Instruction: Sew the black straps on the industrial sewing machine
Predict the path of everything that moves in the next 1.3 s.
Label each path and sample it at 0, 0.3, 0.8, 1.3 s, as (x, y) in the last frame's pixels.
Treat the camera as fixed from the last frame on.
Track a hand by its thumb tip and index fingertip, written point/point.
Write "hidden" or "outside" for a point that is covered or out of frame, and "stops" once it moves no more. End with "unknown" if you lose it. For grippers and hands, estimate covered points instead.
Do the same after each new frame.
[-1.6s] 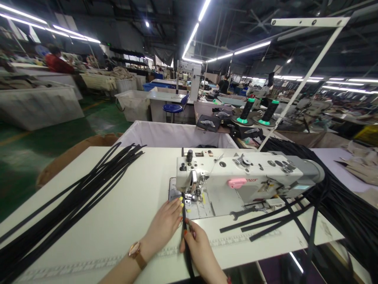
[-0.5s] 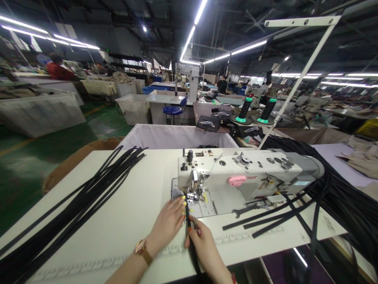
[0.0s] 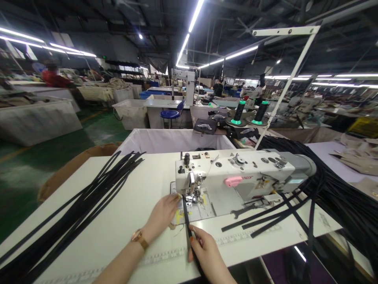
black strap: (188, 229) (184, 220) stops
pink thread snips: (195, 236) (202, 245) (180, 234) (180, 207)
left hand: (177, 203)/(182, 198) (180, 185)/(184, 181) (170, 196)/(171, 199) (170, 195)/(170, 197)
right hand: (192, 237)/(186, 227) (199, 242)/(196, 235) (177, 217)/(175, 221) (179, 197)/(176, 201)

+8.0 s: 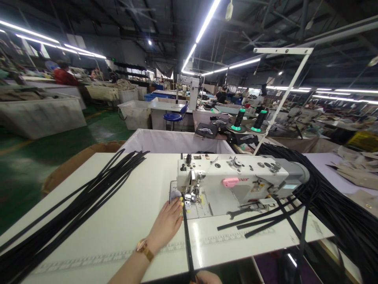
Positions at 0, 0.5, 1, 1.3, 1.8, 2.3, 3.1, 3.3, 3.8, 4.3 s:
black strap: (188, 241) (187, 240) (186, 229) (184, 219) (183, 208) stops

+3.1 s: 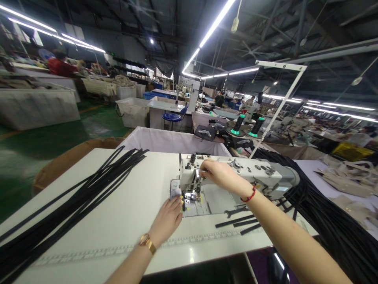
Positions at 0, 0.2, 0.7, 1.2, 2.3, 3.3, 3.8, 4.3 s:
black strap: (184, 206) (184, 206) (184, 205) (184, 204) (183, 197) (181, 193) hidden hidden
left hand: (181, 213)/(185, 203) (181, 213)/(185, 203) (181, 213)/(185, 203) (181, 213)/(185, 203) (181, 212)/(185, 202) (181, 189)/(184, 189) unknown
right hand: (204, 173)/(204, 174) (207, 172)/(207, 173) (219, 176)/(216, 174) (204, 242)/(198, 239) (202, 237)/(197, 235) stops

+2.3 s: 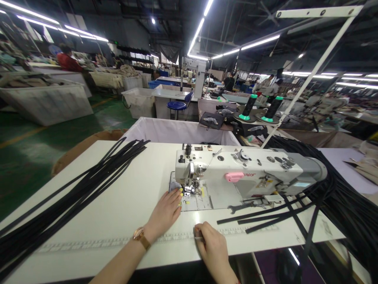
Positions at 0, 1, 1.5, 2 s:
left hand: (179, 206)/(184, 196) (179, 182)/(183, 182) unknown

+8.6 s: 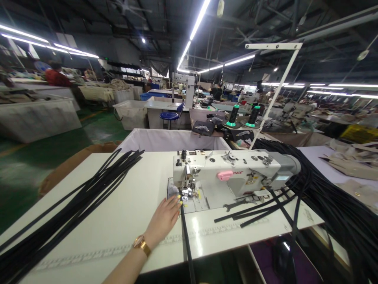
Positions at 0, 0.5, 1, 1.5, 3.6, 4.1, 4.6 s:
black strap: (186, 238) (187, 239) (182, 230) (182, 214) hidden hidden hidden
black strap: (245, 211) (245, 211) (245, 211) (245, 211) (178, 244) (182, 220) (180, 211)

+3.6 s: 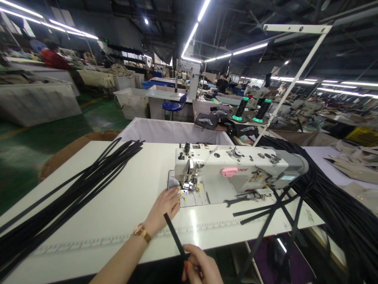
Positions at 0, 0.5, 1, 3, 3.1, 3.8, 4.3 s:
black strap: (179, 244) (184, 218) (183, 208) (170, 200) stops
pink thread snips: hidden (190, 216) (190, 210) hidden (191, 215) (173, 192) (172, 190)
right hand: (185, 266)/(180, 251) (186, 216)/(184, 206) (185, 211)/(181, 215) unknown

